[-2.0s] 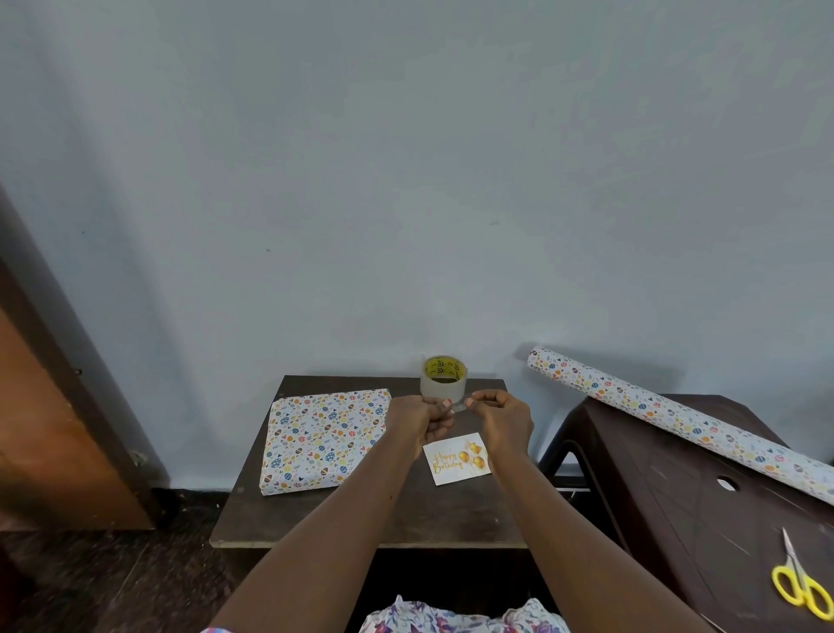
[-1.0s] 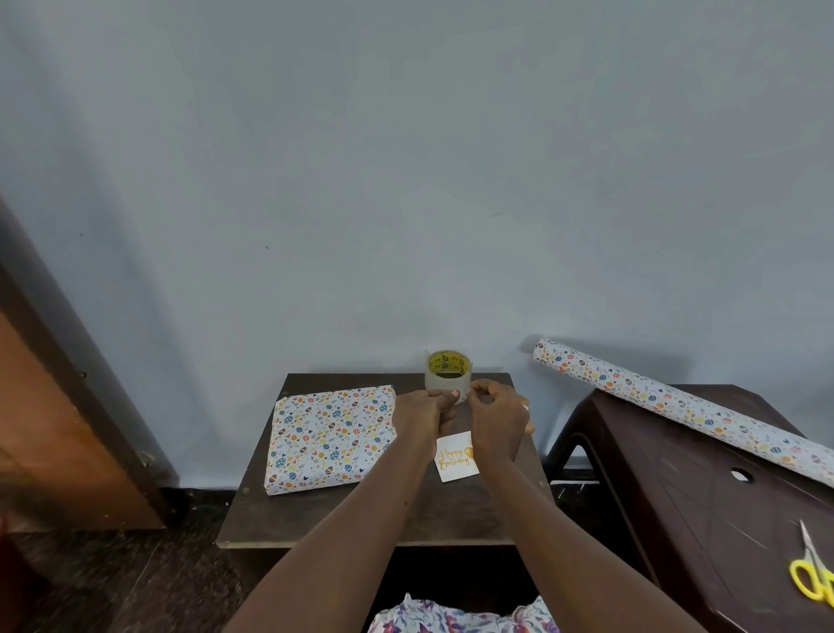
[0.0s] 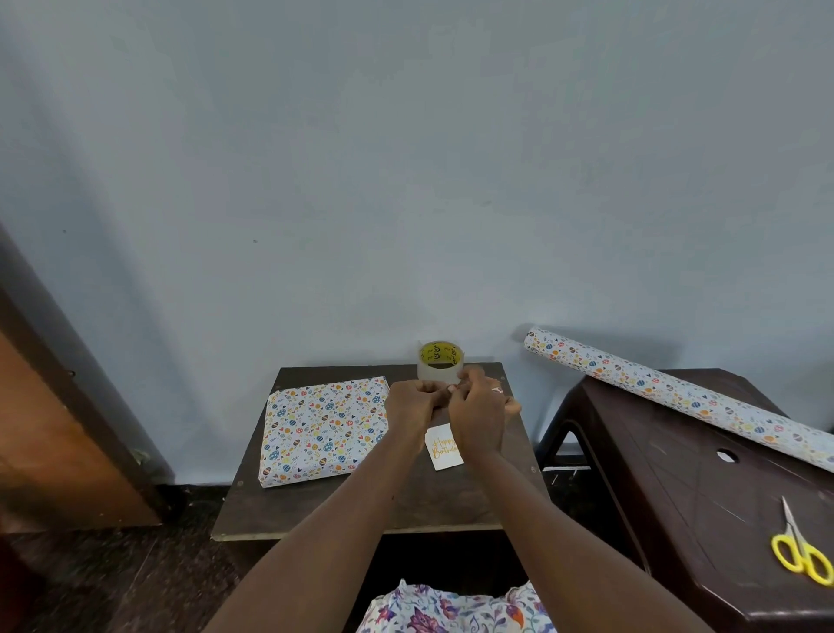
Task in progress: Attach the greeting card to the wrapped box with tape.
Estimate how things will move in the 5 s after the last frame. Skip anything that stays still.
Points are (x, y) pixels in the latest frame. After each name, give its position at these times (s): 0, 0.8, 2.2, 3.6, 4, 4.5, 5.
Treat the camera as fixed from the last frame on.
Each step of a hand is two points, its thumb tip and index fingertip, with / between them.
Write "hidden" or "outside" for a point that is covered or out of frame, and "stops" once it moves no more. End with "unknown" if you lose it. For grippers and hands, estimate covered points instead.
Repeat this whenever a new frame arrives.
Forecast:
white and gold greeting card: (443, 446) (443, 446) (461, 433) (414, 423) (408, 414) (399, 410) (335, 397)
small piece of clear tape: (455, 388) (451, 391) (482, 408) (427, 408) (421, 406) hidden hidden
left hand: (454, 388)/(451, 390) (449, 391)/(447, 390) (452, 433)/(446, 406) (423, 410)/(424, 396) (418, 408)/(415, 391) (401, 407)/(399, 388) (340, 396)/(348, 386)
right hand: (462, 383)/(461, 371) (448, 394)/(448, 396) (486, 412)/(482, 409) (427, 414)/(431, 411) (423, 419)/(423, 412) (422, 429)/(416, 401) (362, 412)/(355, 394)

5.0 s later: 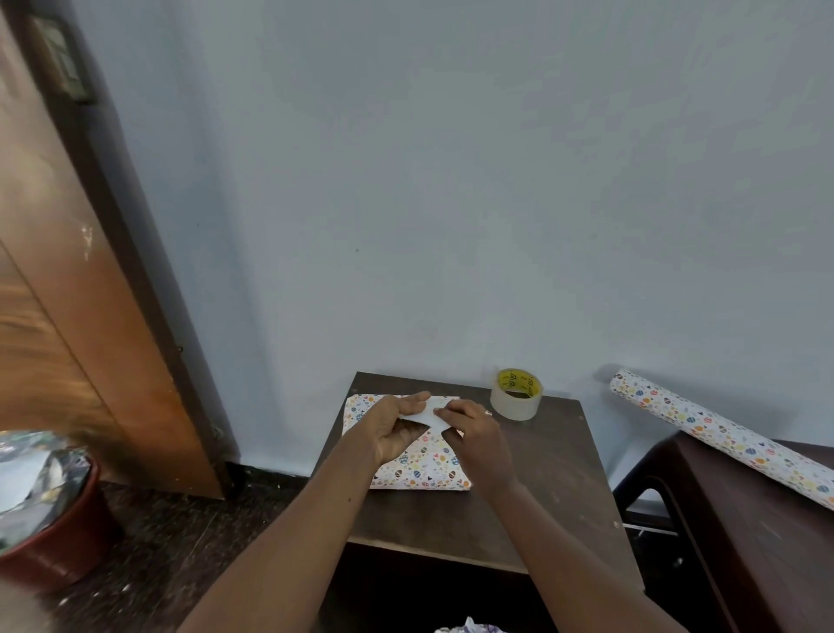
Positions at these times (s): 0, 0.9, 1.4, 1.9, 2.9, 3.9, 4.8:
white and gold greeting card: (429, 414) (397, 419) (397, 420) (382, 415) (378, 417) (387, 423) (430, 435)
gift-wrapped box: (409, 454) (409, 454) (409, 454) (409, 454) (409, 454) (409, 454) (442, 452)
left hand: (425, 411)/(433, 402) (399, 420)/(398, 417) (396, 421)/(390, 413) (382, 410)/(357, 416) (378, 415)/(350, 410) (374, 422)/(375, 414) (378, 438)/(383, 440)
right hand: (443, 431)/(437, 411) (403, 427)/(404, 422) (401, 424)/(410, 415) (386, 414)/(395, 406) (384, 419)/(414, 391) (396, 413)/(441, 404) (495, 451)/(508, 463)

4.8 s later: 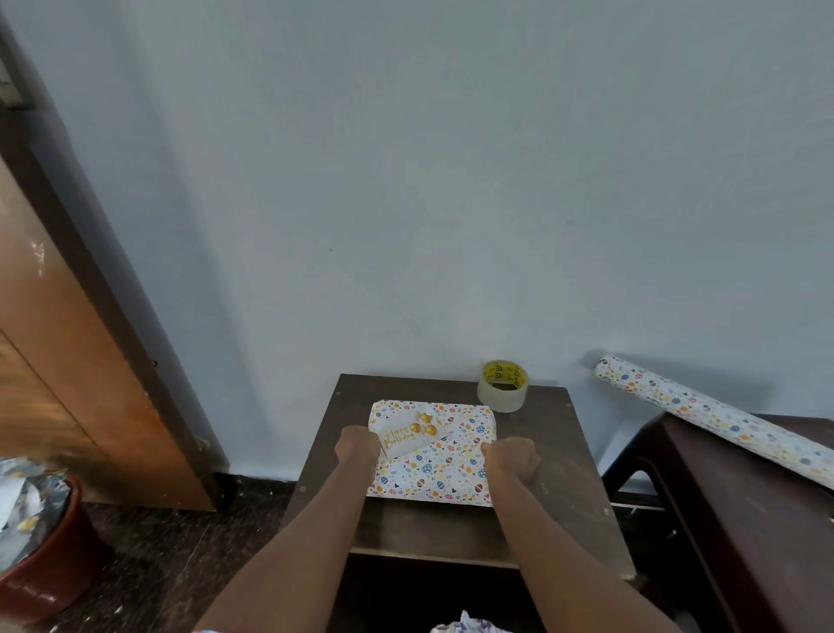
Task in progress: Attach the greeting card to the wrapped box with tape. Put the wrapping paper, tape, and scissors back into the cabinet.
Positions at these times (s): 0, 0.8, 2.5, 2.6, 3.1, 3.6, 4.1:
dark wooden cabinet door: (437, 590) hidden outside outside outside outside outside
left hand: (365, 442)/(371, 444) (519, 453)/(530, 443) outside outside outside outside (667, 592)/(654, 585)
right hand: (485, 447)/(499, 458) (529, 473)/(530, 466) outside outside outside outside (698, 621)/(692, 615)

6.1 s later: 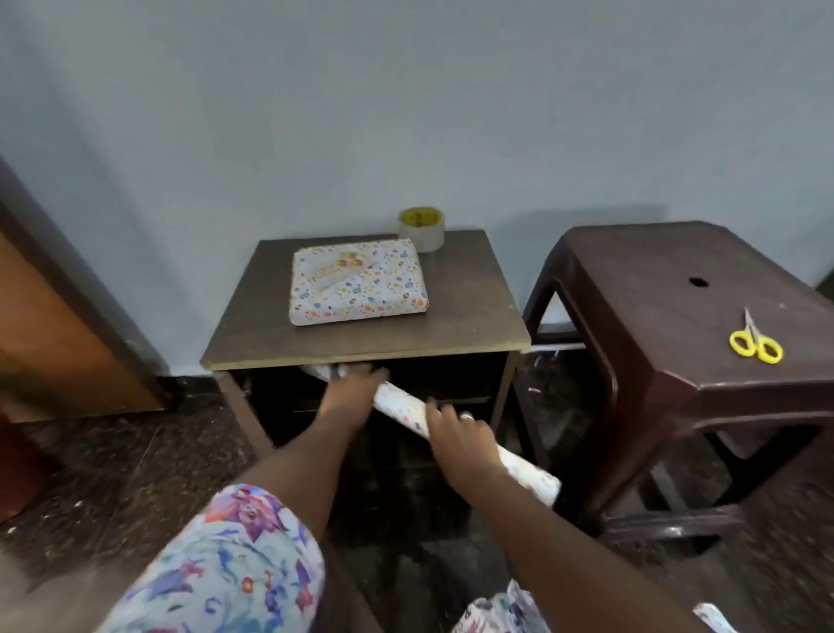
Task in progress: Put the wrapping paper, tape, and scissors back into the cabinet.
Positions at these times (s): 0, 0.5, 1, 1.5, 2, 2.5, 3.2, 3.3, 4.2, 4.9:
tape roll with yellow core: (421, 228) (421, 228) (421, 228) (421, 228) (421, 228) (421, 228) (427, 224) (431, 227) (506, 292) (366, 384)
patterned wrapping paper roll: (424, 418) (449, 404) (467, 394) (423, 384) (434, 386) stops
yellow-handled scissors: (753, 338) (753, 338) (753, 338) (753, 338) (753, 338) (759, 333) (506, 261) (488, 258) (552, 331) (409, 410)

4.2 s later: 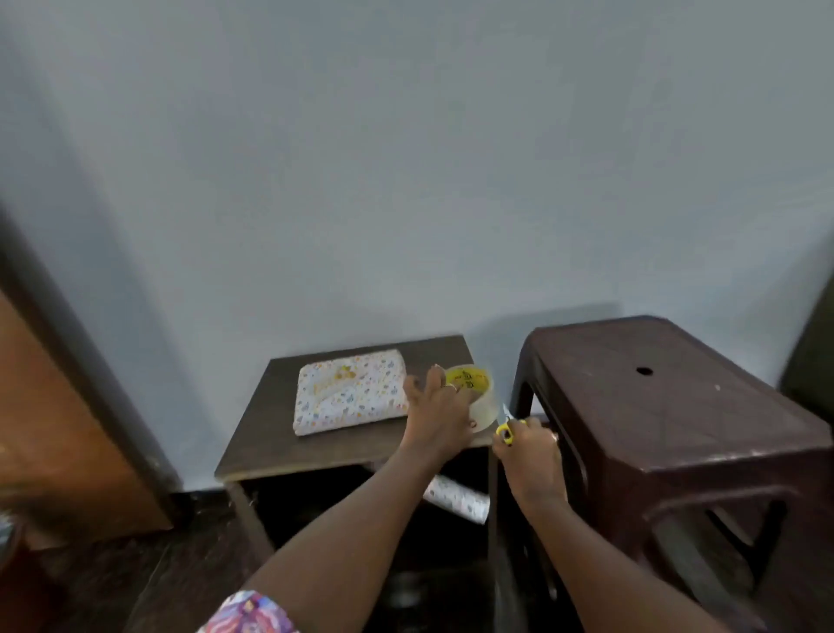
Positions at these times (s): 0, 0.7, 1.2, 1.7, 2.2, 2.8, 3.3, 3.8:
tape roll with yellow core: (470, 395) (360, 489) (344, 489) (325, 488) (325, 488) hidden hidden hidden
yellow-handled scissors: (507, 428) (397, 512) (365, 493) (364, 498) (364, 498) hidden hidden hidden
dark wooden cabinet door: (258, 535) (258, 535) (258, 535) (258, 535) outside (366, 527) (362, 530) (356, 518)
left hand: (463, 457)/(463, 430) (359, 503)/(351, 499) (340, 491)/(338, 489) (341, 514)/(351, 508) (323, 527)/(326, 530) (374, 519)/(387, 470) (375, 489)/(400, 454) (301, 401)/(290, 391)
right hand: (498, 453)/(504, 449) (393, 514)/(405, 502) (374, 496)/(374, 492) (305, 611)/(298, 610) (330, 598)/(332, 545) (425, 500)/(421, 463) (410, 459)/(408, 453) (376, 382)/(404, 379)

